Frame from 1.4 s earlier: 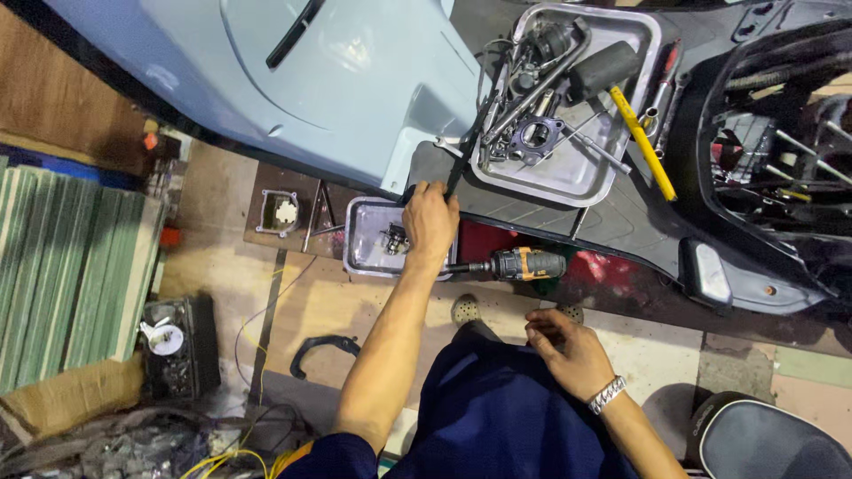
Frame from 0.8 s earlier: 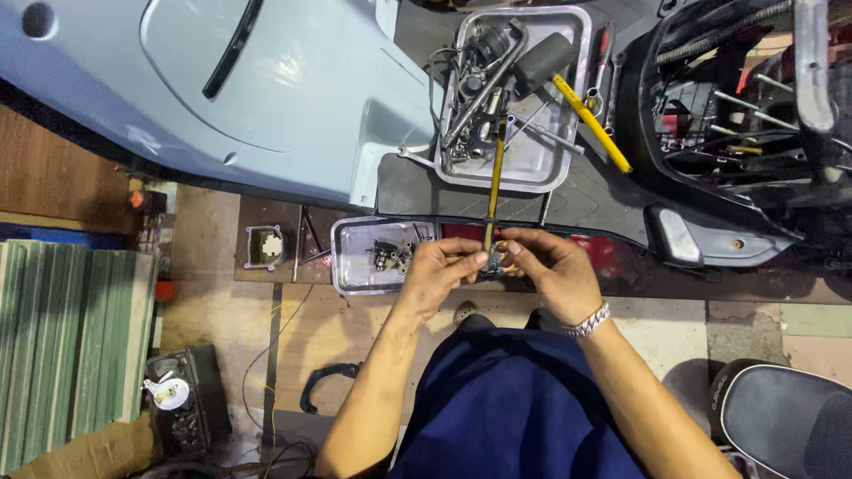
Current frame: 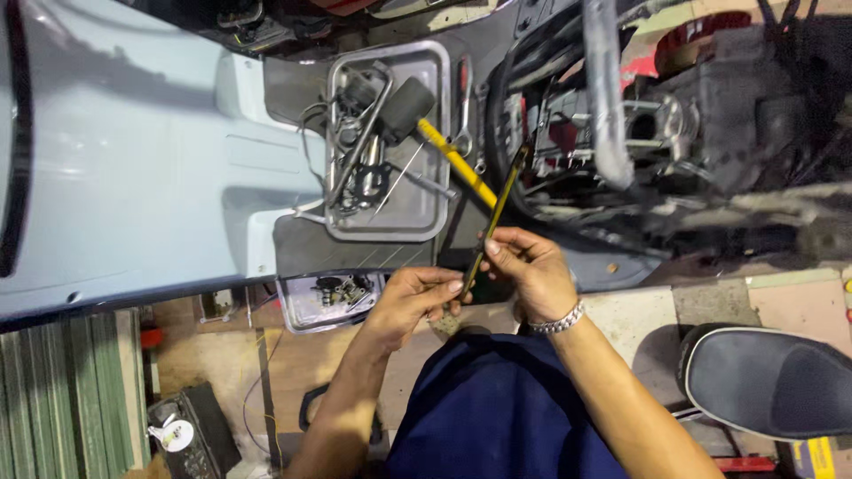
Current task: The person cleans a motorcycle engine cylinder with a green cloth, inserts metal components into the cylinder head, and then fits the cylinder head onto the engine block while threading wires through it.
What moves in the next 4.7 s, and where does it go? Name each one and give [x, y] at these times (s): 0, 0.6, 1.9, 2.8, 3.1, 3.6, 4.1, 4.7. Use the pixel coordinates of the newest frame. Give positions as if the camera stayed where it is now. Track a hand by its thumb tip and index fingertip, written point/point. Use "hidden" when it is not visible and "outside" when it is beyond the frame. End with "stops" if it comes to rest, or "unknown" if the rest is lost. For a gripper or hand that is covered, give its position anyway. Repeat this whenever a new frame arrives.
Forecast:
long thin black and yellow chain guide: [497, 217] [499, 165] [497, 173] hidden hidden hidden hidden hidden
left hand: [456, 285]/[468, 280] [446, 211]/[445, 202] [470, 170]/[464, 164] [511, 157]/[505, 152] [508, 151]/[502, 148] [501, 153]/[498, 152] [511, 152]/[505, 157] [501, 151]/[506, 150]
right hand: [492, 247]/[485, 239] [666, 173]/[648, 151] [552, 198]/[550, 197] [559, 193]/[539, 165] [546, 199]/[530, 169] [538, 177]/[526, 158] [545, 195]/[530, 172] [587, 189]/[543, 164]

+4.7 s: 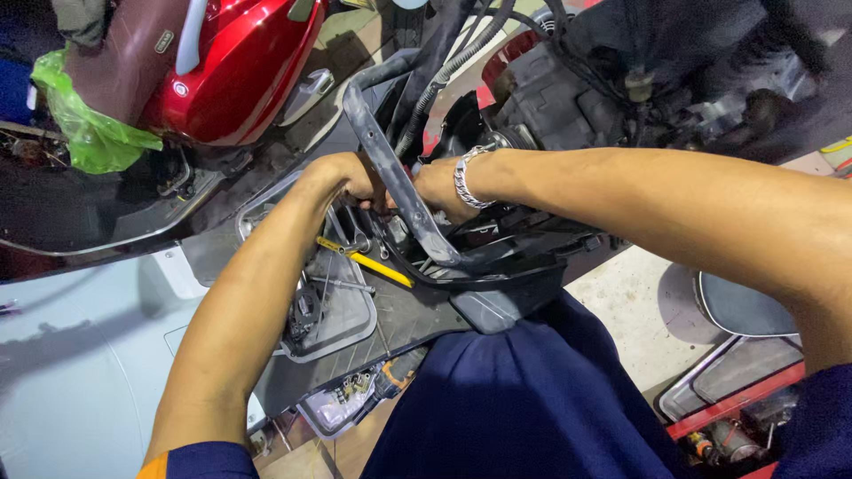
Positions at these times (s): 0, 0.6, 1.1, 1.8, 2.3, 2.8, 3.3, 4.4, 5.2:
left hand: [379, 208]/[383, 205] [375, 207]/[390, 201] [382, 206]/[393, 201] [429, 210]/[435, 204] [463, 205]/[464, 200] [463, 214]/[462, 211] [467, 212]/[464, 213] [462, 203]/[465, 202] [450, 198]/[457, 194]
right hand: [449, 213]/[407, 210] [456, 217]/[410, 208] [449, 215]/[423, 210] [447, 209]/[438, 207] [440, 215]/[423, 210] [456, 223]/[437, 207] [461, 218]/[442, 204] [458, 222]/[438, 207] [442, 222]/[422, 215]

